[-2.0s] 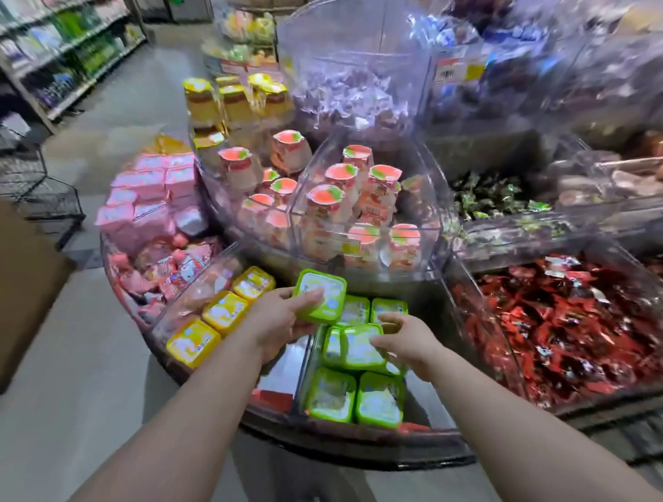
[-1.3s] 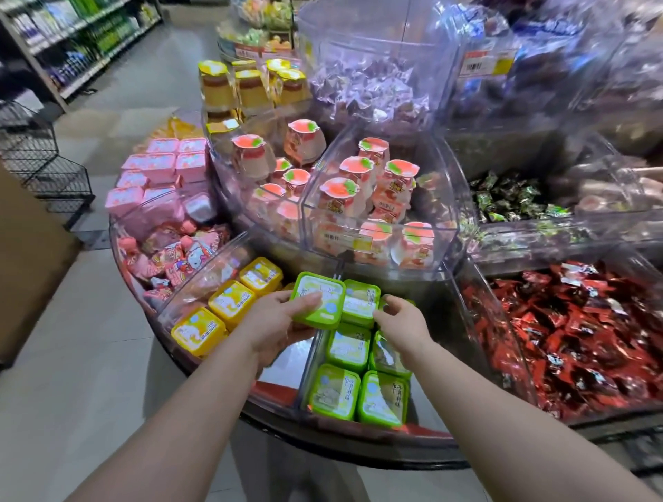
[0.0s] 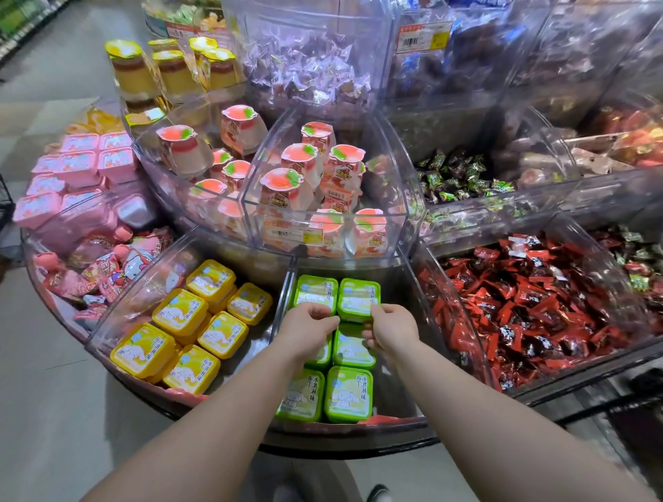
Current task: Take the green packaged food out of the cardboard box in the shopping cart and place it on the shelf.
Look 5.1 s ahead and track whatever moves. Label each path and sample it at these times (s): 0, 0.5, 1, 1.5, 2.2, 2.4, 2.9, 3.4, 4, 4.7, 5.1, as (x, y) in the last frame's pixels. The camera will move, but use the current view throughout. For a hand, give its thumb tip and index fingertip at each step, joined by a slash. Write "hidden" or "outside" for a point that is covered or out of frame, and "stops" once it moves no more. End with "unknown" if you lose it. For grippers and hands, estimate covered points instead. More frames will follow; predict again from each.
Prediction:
left hand: (339, 315)/(332, 311) (367, 292)/(362, 285) outside/(652, 351) outside outside outside outside outside outside outside outside
right hand: (372, 307)/(369, 312) (387, 306)/(392, 293) outside outside outside outside outside outside outside/(662, 423) outside outside

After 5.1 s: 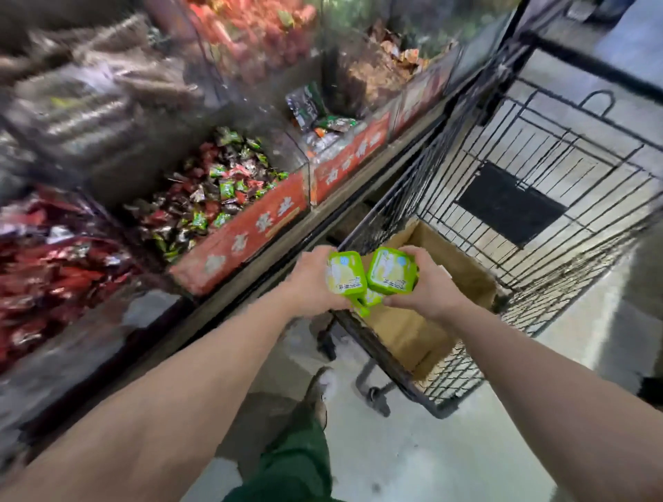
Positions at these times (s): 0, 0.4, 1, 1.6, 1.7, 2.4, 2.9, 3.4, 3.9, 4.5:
green-lidded jelly tub: (346, 274) outside outside outside outside outside outside outside outside outside
green-lidded jelly tub: (393, 271) (87, 327) outside outside outside outside outside outside outside outside
left hand: (353, 307)/(335, 254) (25, 429)/outside outside outside outside outside outside outside outside outside
right hand: (382, 303)/(397, 252) (112, 374)/(117, 277) outside outside outside outside outside outside outside outside/(12, 332)

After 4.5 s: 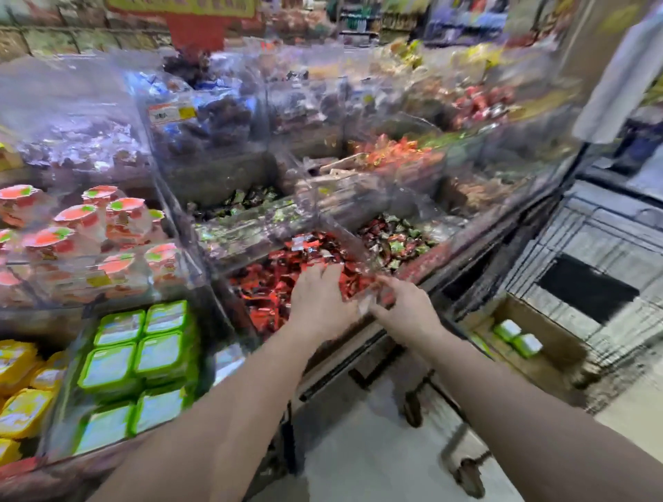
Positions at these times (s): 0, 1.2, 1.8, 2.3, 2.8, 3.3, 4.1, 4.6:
green-lidded jelly tub: hidden (510, 313) (473, 347) (492, 332) (480, 326) (481, 325) (491, 320) (513, 274)
green-lidded jelly tub: hidden (459, 365) (459, 365) (462, 365) (465, 365) (468, 364) (503, 363) (535, 297)
left hand: (360, 296)/(339, 269) (516, 311)/(505, 292) (482, 351)/(463, 328) (492, 348)/(485, 319) (486, 338)/(469, 327) (487, 336)/(473, 325) (499, 332)/(477, 326) (520, 289)/(497, 284)
right hand: (368, 303)/(377, 276) (553, 331)/(562, 324) (478, 353)/(479, 359) (494, 331)/(485, 330) (482, 361)/(481, 362) (467, 363)/(467, 358) (514, 369)/(513, 363) (543, 306)/(547, 298)

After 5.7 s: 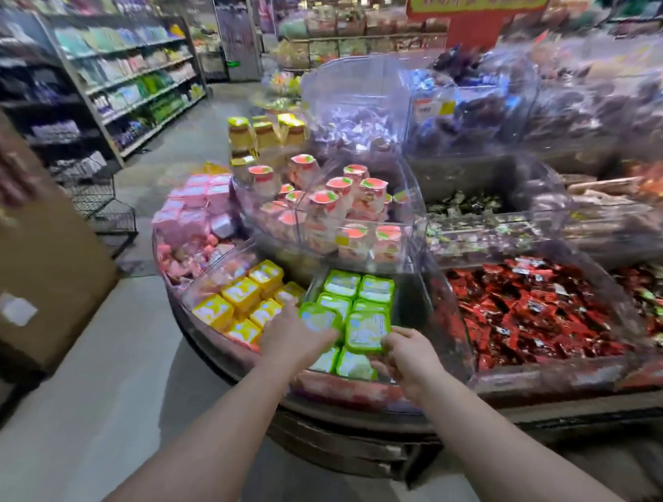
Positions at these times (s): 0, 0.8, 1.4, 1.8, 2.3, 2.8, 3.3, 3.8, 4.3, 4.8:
green-lidded jelly tub: (319, 320) (317, 341) stops
green-lidded jelly tub: (367, 330) (356, 353) stops
left hand: (335, 329)/(297, 315) (324, 359)/(319, 323) (348, 340)/(339, 307) (516, 343)/(499, 304) outside outside outside outside outside outside
right hand: (381, 343)/(378, 332) (371, 362)/(369, 365) (378, 340)/(389, 338) (530, 356)/(542, 343) outside outside outside outside outside outside

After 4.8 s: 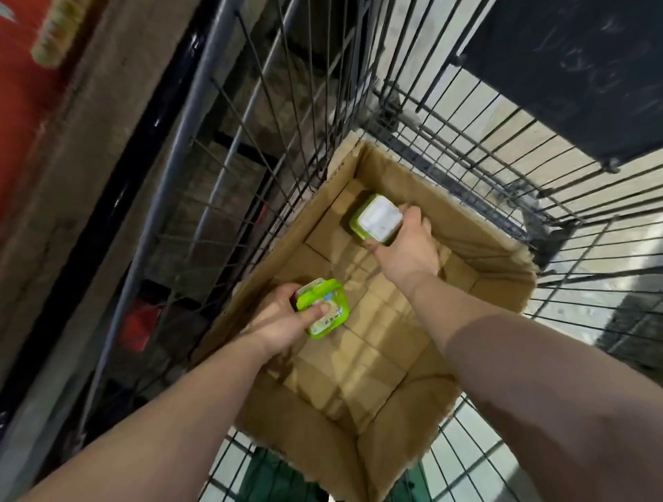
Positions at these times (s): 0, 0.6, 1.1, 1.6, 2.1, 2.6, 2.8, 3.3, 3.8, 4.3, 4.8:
green-lidded jelly tub: (322, 307) (300, 329) outside outside outside hidden hidden hidden outside outside outside
green-lidded jelly tub: (376, 219) (394, 313) outside hidden hidden outside outside outside outside outside outside
left hand: (326, 304)/(309, 289) (310, 349)/(287, 314) outside unknown
right hand: (370, 241)/(397, 212) (377, 341)/(422, 290) outside unknown

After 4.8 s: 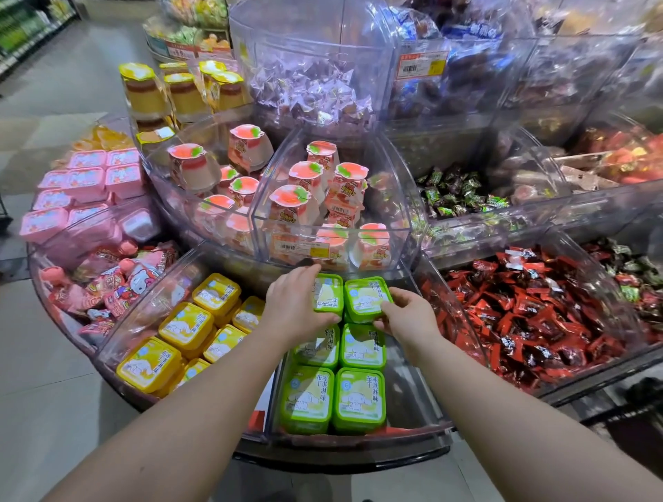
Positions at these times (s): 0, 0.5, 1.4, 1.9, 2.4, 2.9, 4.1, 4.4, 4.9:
left hand: (341, 313)/(317, 259) (339, 313)/(315, 260) (339, 311)/(318, 260) (343, 320)/(312, 283) (329, 312)/(315, 283) (321, 335)/(293, 274) (322, 349)/(293, 278) (321, 355)/(284, 290) (367, 370)/(317, 322)
right hand: (383, 307)/(378, 293) (386, 303)/(370, 293) (382, 308)/(377, 300) (392, 305)/(378, 291) (384, 305)/(379, 289) (383, 306)/(367, 311) (374, 309)/(363, 334) (371, 313)/(364, 338) (466, 376)/(450, 374)

